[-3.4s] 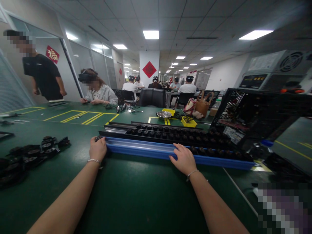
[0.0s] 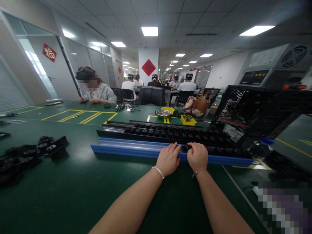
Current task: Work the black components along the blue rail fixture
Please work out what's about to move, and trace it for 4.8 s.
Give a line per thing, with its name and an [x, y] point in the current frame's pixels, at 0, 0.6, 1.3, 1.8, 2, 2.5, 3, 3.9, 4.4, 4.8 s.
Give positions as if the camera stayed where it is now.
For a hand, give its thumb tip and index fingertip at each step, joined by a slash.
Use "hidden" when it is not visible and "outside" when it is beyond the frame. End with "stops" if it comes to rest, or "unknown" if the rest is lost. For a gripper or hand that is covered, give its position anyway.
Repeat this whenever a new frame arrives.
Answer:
black plastic component: [185, 148] [178, 148] [173, 146] [172, 146] [172, 146] [169, 146] [169, 146] [164, 145] [163, 145] [162, 145]
left hand: [180, 159]/[181, 146] [179, 157]/[176, 145] [178, 158]/[179, 145] [177, 158]/[177, 148] [177, 158]/[176, 148] [173, 158]/[174, 147] [172, 158]/[173, 147] [169, 159]/[169, 146] unknown
right hand: [192, 149]/[187, 144] [184, 150]/[178, 144] [180, 151]/[177, 151] [182, 149]/[179, 145] [182, 150]/[179, 145] [182, 150]/[178, 147] [182, 150]/[178, 149] stops

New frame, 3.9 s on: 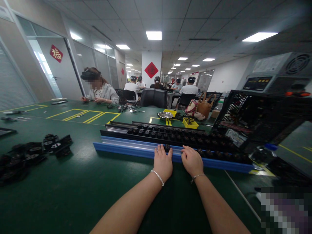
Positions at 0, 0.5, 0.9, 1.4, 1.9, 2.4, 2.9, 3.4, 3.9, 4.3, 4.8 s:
black plastic component: [167, 148] [165, 147] [164, 147] [163, 147] [159, 146] [155, 144] [152, 144] [152, 144] [151, 144] stops
right hand: [185, 153]/[180, 152] [184, 153]/[180, 152] [185, 153]/[181, 152] [180, 152]/[179, 154] [177, 156]/[178, 155] stops

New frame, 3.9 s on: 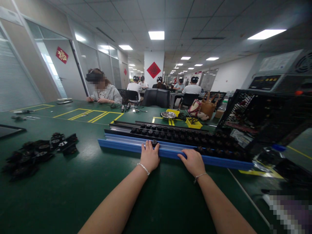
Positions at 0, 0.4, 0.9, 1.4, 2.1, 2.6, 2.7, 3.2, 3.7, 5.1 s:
black plastic component: [154, 143] [153, 143] [152, 142] [150, 142] [148, 141] [147, 141] [147, 141] [146, 141] hidden [141, 140]
left hand: [159, 158]/[158, 143] [158, 158]/[156, 143] [158, 157]/[156, 143] [156, 157]/[154, 143] [155, 156]/[152, 142] [154, 156]/[150, 142] stops

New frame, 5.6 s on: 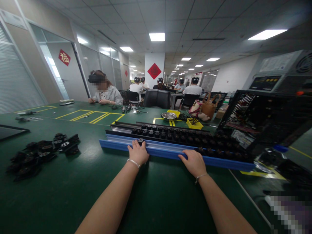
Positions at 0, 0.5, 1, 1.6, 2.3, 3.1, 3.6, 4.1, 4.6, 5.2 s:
black plastic component: [140, 141] [139, 140] [138, 140] [137, 140] [136, 140] [133, 140] [131, 140] [130, 140] [128, 139] [126, 139]

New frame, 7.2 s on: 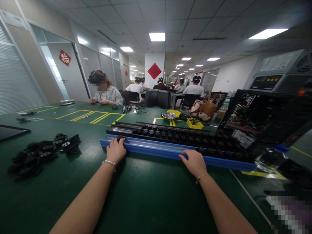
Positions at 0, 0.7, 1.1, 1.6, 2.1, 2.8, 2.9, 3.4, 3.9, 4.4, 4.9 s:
black plastic component: [119, 138] [115, 139] [112, 138] [111, 138] [109, 138] [106, 138] stops
left hand: [121, 148]/[123, 139] [119, 148]/[119, 139] [117, 147]/[117, 139] [116, 147]/[115, 138] [115, 147]/[114, 138] [112, 146]/[110, 137] [111, 146]/[109, 137] [108, 145]/[109, 137] [109, 144]/[109, 137] [109, 145]/[108, 137] [110, 138]/[102, 137]

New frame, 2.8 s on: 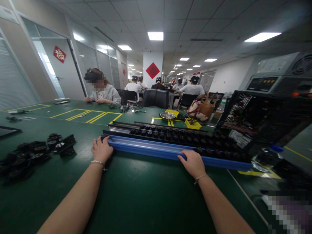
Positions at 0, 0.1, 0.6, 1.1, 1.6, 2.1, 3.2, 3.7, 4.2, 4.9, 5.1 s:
black plastic component: [103, 138] [102, 138] [101, 137] [101, 137] [101, 137] [101, 138] [98, 138] [93, 138] hidden hidden hidden
left hand: [109, 146]/[108, 137] [108, 146]/[107, 137] [105, 145]/[106, 137] [106, 145]/[106, 137] [106, 145]/[105, 137] [107, 137]/[98, 137] [105, 137]/[98, 137] [100, 137]/[93, 137] unknown

